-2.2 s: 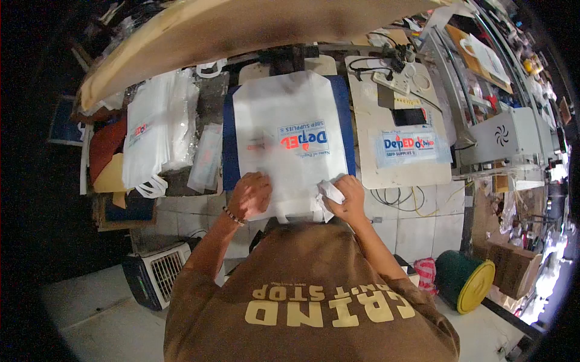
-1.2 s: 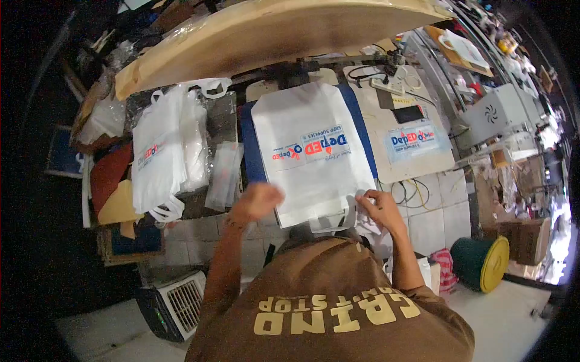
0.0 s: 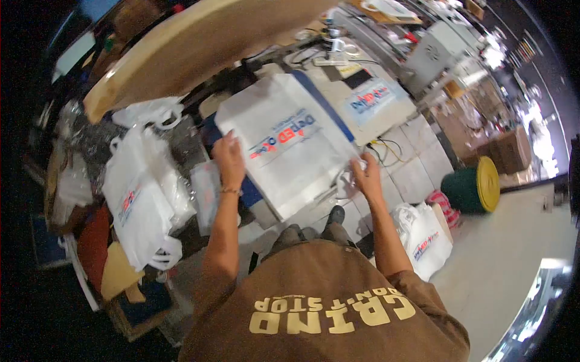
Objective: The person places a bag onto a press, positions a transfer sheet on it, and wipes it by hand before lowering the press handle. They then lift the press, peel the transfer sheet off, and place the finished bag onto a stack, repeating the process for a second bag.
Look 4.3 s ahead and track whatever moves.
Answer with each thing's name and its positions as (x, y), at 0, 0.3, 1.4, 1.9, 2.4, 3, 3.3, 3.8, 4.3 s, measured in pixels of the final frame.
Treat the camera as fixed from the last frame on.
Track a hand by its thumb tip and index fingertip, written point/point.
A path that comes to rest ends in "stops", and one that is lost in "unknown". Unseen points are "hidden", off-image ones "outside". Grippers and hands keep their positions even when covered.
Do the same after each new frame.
white printed tote bag: (285, 145) (323, 160) (432, 249) (434, 244) (425, 245) (425, 232) stops
white printed tote bag: (134, 201) (134, 201) (134, 201) (134, 201) (134, 201) (134, 201) (134, 201) (132, 223) (145, 229)
clear transfer sheet: (128, 203) (128, 203) (128, 203) (128, 203) (128, 203) (128, 203) (128, 203) (131, 215) (145, 231)
white wiping cloth: (349, 181) (367, 208) (412, 239) (407, 232) (389, 233) (371, 231) (350, 216) (256, 252) (212, 246)
left hand: (243, 141)/(237, 131) (277, 170)/(267, 160) (388, 199)/(386, 198) (399, 195)/(398, 194) (392, 197)/(389, 196) (316, 206)/(304, 212) (173, 206)/(162, 204) (159, 222)/(161, 226) (157, 232)/(156, 229)
right hand: (352, 161)/(358, 157) (375, 188)/(377, 186) (414, 249)/(417, 246) (410, 243)/(409, 239) (394, 246)/(390, 247) (376, 223)/(375, 227) (356, 213)/(354, 207) (230, 246)/(238, 241) (207, 252)/(199, 240)

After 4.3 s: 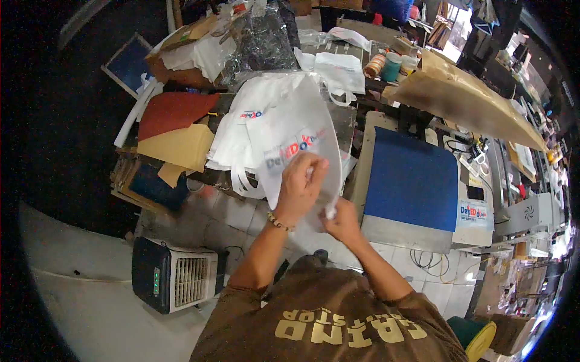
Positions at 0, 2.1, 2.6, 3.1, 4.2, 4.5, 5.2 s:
white printed tote bag: (297, 149) (420, 195) hidden hidden hidden hidden hidden
clear transfer sheet: (295, 150) (420, 191) hidden hidden hidden hidden hidden
white wiping cloth: (330, 214) hidden (495, 260) (452, 242) (491, 281) (503, 292) (407, 275)
heat press lid with handle: (467, 100) hidden (445, 205) (417, 193) (393, 186) (379, 185) (412, 198)

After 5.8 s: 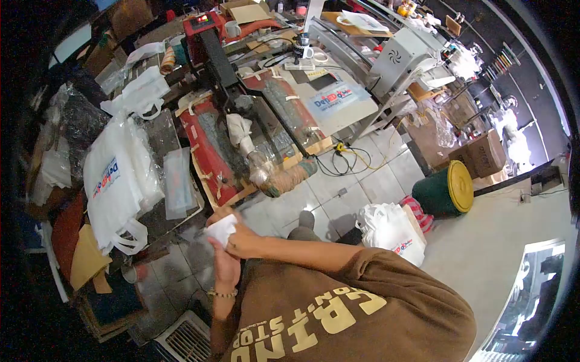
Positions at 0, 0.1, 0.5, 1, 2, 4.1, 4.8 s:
white wiping cloth: (220, 230) (227, 227) (192, 194) (182, 144) (223, 104) (226, 133) (273, 106)
heat press lid with handle: (254, 136) (254, 136) (254, 136) (250, 132) (250, 125) (218, 40) (218, 22)
left hand: (206, 234)/(223, 218) (212, 232)/(225, 215) (190, 190)/(182, 181) (187, 142)/(181, 135) (245, 100)/(223, 99) (241, 136)/(234, 126) (273, 106)/(274, 103)
right hand: (217, 235)/(209, 225) (227, 236)/(215, 223) (239, 228)/(229, 214) (270, 186)/(285, 177) (276, 197)/(273, 175) outside (290, 122)/(289, 104)

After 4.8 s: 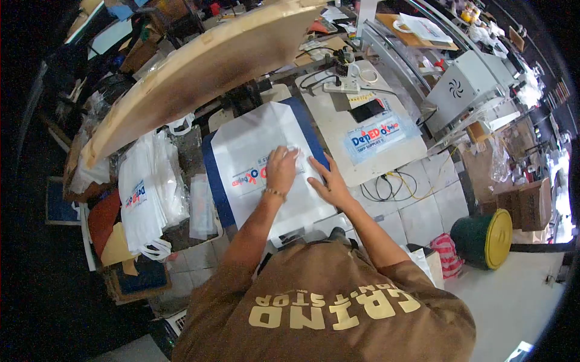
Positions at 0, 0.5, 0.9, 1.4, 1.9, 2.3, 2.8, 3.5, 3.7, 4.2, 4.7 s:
white wiping cloth: (294, 154) (277, 160) (277, 154) (284, 154) (279, 174) (289, 175) (265, 181) (287, 145) (292, 151) (279, 159) (272, 183)
left hand: (293, 155)/(295, 150) (280, 156)/(280, 151) (280, 150)/(276, 151) (285, 148)/(281, 147) (278, 175)/(276, 170) (294, 177)/(289, 170) (278, 180)/(273, 175) (292, 142)/(289, 138) (297, 146)/(292, 142) (282, 153)/(277, 151) (267, 178)/(262, 176)

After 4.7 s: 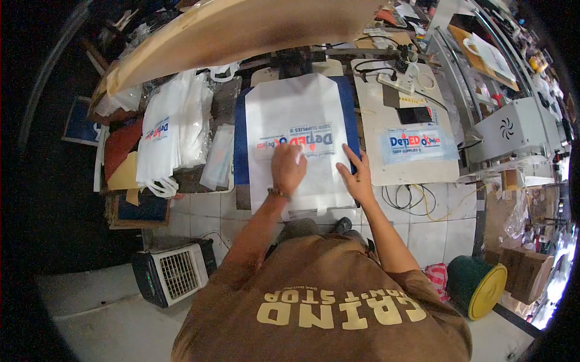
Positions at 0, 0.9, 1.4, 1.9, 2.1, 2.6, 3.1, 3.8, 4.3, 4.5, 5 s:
white wiping cloth: (298, 155) (281, 149) (279, 136) (312, 153) (282, 154) (288, 133) (260, 149) (330, 193) (331, 194) stops
left hand: (294, 149)/(290, 145) (286, 147)/(286, 142) (285, 134)/(285, 130) (314, 154)/(316, 150) (286, 151)/(288, 149) (294, 127)/(292, 126) (261, 142)/(263, 140) (261, 141)/(258, 134) (260, 138)/(256, 128) (258, 135)/(256, 129) (271, 151)/(270, 151)
right hand: (338, 164)/(345, 144) (336, 168)/(348, 143) (335, 170)/(347, 144) (336, 170)/(348, 145) (336, 169)/(349, 145) (335, 167)/(347, 143) (335, 169)/(347, 145) (336, 180)/(339, 179) (337, 179)/(347, 171) stops

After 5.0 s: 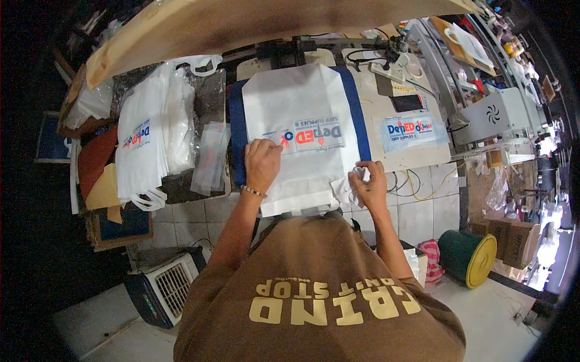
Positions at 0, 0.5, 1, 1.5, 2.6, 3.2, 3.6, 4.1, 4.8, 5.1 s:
left hand: (279, 148)/(279, 148) (285, 154)/(286, 152) (342, 149)/(339, 141) (330, 132)/(327, 131) (309, 109)/(307, 109) (300, 98)/(297, 98) (296, 95)/(293, 94) (294, 90)/(290, 89) (289, 87)/(285, 85) (288, 85)/(283, 84)
right hand: (352, 173)/(360, 164) (352, 172)/(360, 163) (357, 177)/(360, 163) (340, 181)/(344, 159) stops

